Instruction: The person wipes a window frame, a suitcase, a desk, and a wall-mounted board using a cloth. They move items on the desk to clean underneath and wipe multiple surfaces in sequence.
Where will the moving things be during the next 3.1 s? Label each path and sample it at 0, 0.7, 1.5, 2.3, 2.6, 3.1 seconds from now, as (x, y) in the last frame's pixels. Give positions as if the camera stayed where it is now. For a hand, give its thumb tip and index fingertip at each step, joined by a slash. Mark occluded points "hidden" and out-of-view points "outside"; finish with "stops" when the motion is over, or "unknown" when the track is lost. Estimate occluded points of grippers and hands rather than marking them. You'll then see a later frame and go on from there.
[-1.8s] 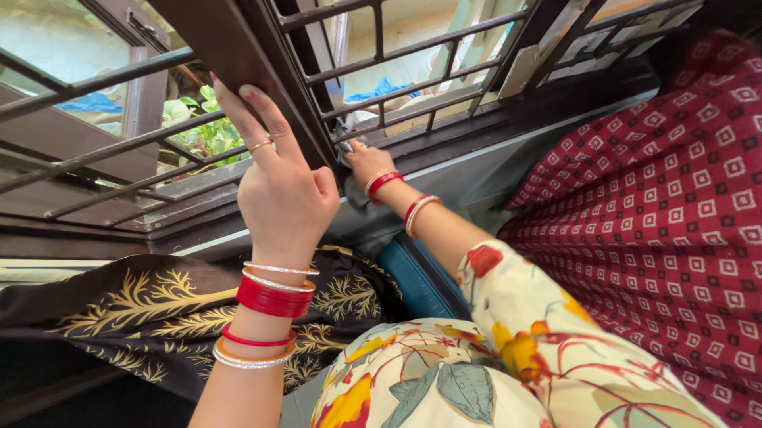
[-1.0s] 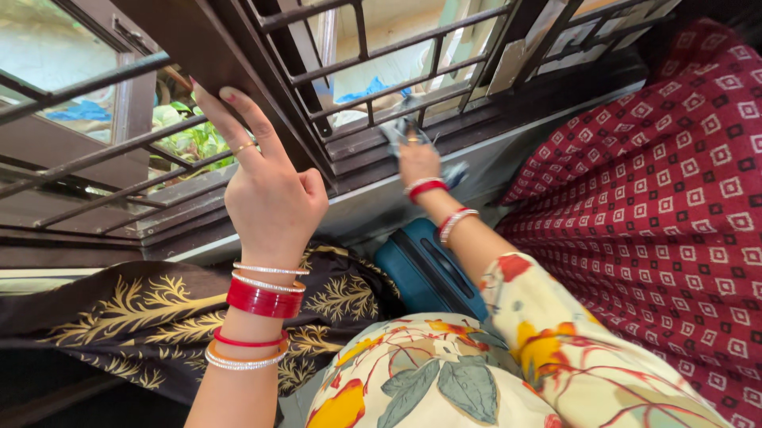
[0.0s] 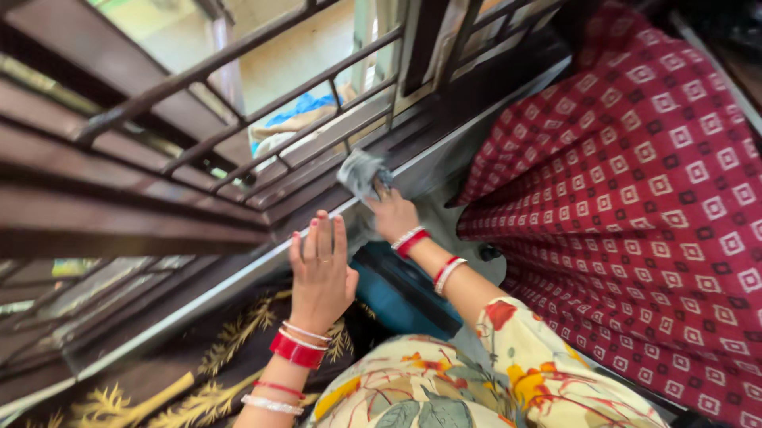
grey-blue cleaning cloth: (363, 175) (498, 25) outside outside outside outside
left hand: (345, 265)/(329, 217) (368, 219)/(394, 166) (372, 210)/(392, 163) stops
right hand: (381, 205)/(372, 187) (502, 49)/(497, 6) (515, 13)/outside outside outside outside

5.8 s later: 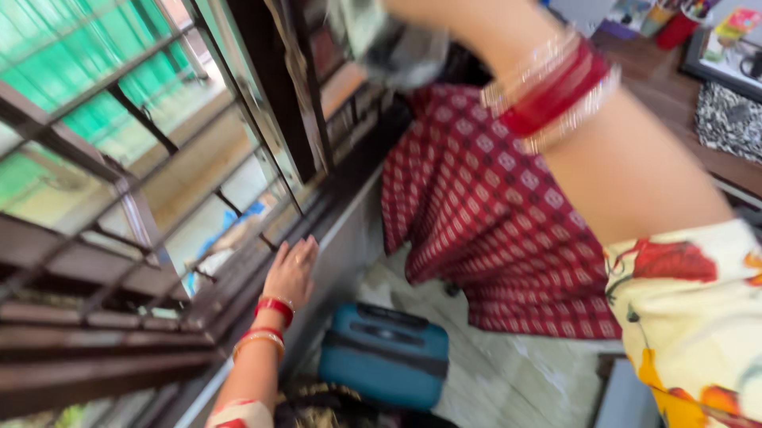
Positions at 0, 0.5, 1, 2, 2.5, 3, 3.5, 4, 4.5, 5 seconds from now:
grey-blue cleaning cloth: hidden (479, 331) (497, 288) (605, 178) (535, 110) outside outside outside outside outside
left hand: (311, 283)/(316, 244) (356, 408)/(349, 369) (394, 389)/(379, 356) (507, 219)/(486, 184) (457, 155)/(463, 145) outside outside outside outside outside

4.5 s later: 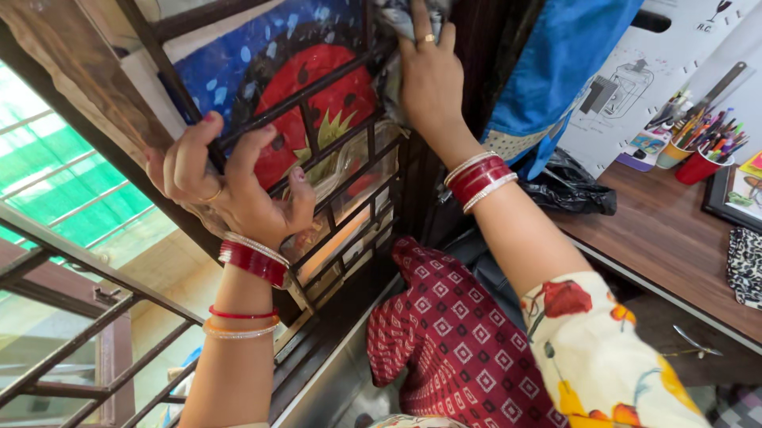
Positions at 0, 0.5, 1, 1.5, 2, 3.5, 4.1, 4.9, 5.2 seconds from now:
grey-blue cleaning cloth: (399, 42) (386, 108) (355, 111) (384, 120) (403, 153) (386, 197) (345, 251) (389, 211) (411, 227)
left hand: (293, 167)/(272, 138) (295, 169)/(274, 144) (278, 199)/(260, 177) (276, 243)/(264, 232) (273, 261)/(265, 248) (277, 295)/(266, 285) (291, 302)/(281, 290) (312, 314)/(310, 299) (304, 323)/(297, 311)
right hand: (411, 59)/(401, 27) (411, 86)/(384, 38) (378, 126)/(360, 79) (393, 135)/(376, 104) (401, 182)/(388, 144) (378, 240)/(379, 198) (358, 276)/(324, 266) (408, 219)/(395, 207) (429, 242)/(411, 226)

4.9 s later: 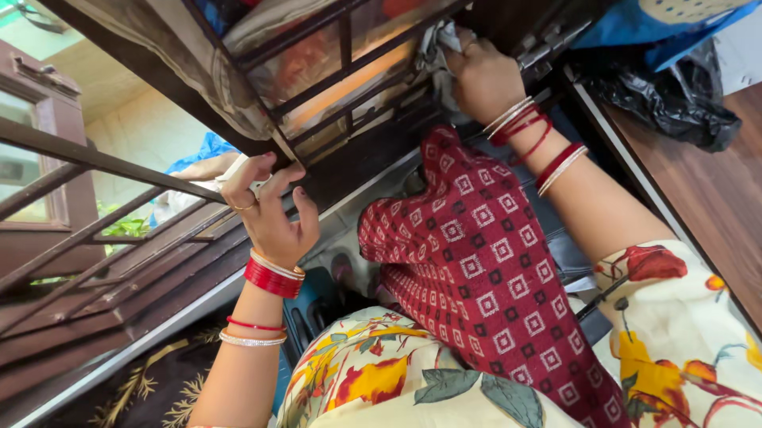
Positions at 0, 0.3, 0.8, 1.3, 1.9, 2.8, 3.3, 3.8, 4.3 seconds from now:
grey-blue cleaning cloth: (438, 59) (457, 92) (416, 97) (402, 112) (396, 143) (420, 117) (442, 127) (450, 127) (387, 152)
left hand: (296, 191)/(295, 173) (284, 198)/(275, 182) (286, 201)/(263, 186) (303, 190)/(285, 171) (327, 212)/(314, 184) (370, 211)/(371, 180) (342, 226)/(341, 197) (345, 237)/(346, 209) (270, 319)/(259, 296)
right hand: (461, 81)/(450, 55) (475, 122)/(458, 91) (423, 125)/(408, 112) (435, 122)/(413, 117) (402, 166)/(372, 143) (426, 128)/(425, 122) (451, 145)/(450, 131) (463, 151)/(455, 129) (438, 133)/(427, 118)

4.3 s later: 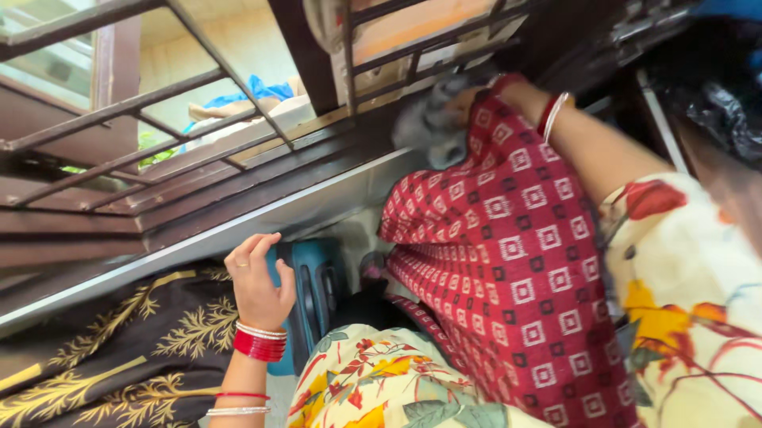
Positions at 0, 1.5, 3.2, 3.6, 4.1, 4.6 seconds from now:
grey-blue cleaning cloth: (431, 121) (365, 298) (335, 269) (332, 373) (340, 352) (310, 394)
teal hard-shell suitcase: (307, 297) (307, 297) (247, 351) (264, 350) (278, 358) (278, 372)
left hand: (282, 261)/(276, 235) (341, 379)/(327, 364) (318, 368)/(282, 374) (322, 368)/(289, 373) (325, 366)/(299, 375) (281, 384)/(292, 366)
right hand: (491, 109)/(481, 92) (346, 282)/(354, 264) (338, 265)/(327, 251) (347, 369)/(339, 363) (345, 360)/(346, 344) (330, 398)/(312, 395)

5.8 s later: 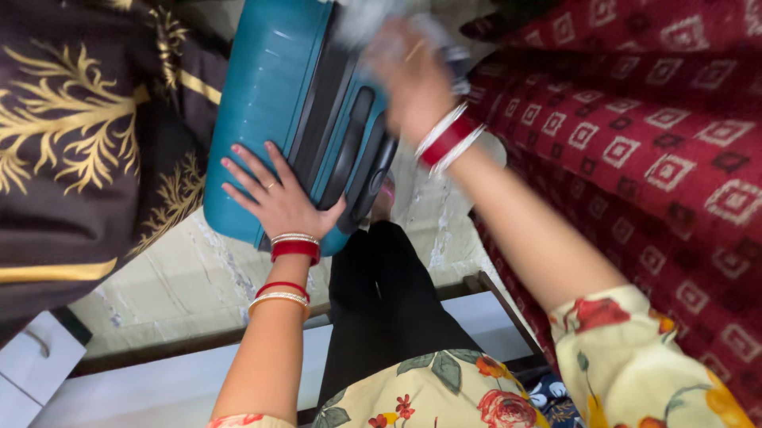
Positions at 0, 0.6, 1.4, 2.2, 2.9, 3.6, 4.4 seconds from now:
grey-blue cleaning cloth: (387, 30) outside (272, 76) (407, 61) (414, 112) (385, 201) (679, 282)
teal hard-shell suitcase: (304, 125) (309, 115) (314, 122) (317, 120) (327, 96) (323, 106) (323, 112)
left hand: (342, 193)/(261, 139) (343, 191)/(266, 139) (347, 190)/(269, 145) (339, 193)/(269, 133) (351, 172)/(276, 101) (347, 203)/(273, 103) (336, 152)/(283, 103)
right hand: (402, 90)/(368, 53) outside (266, 142)/(235, 79) (416, 38)/(393, 44) (420, 135)/(418, 105) (385, 150)/(382, 145) (727, 275)/(709, 245)

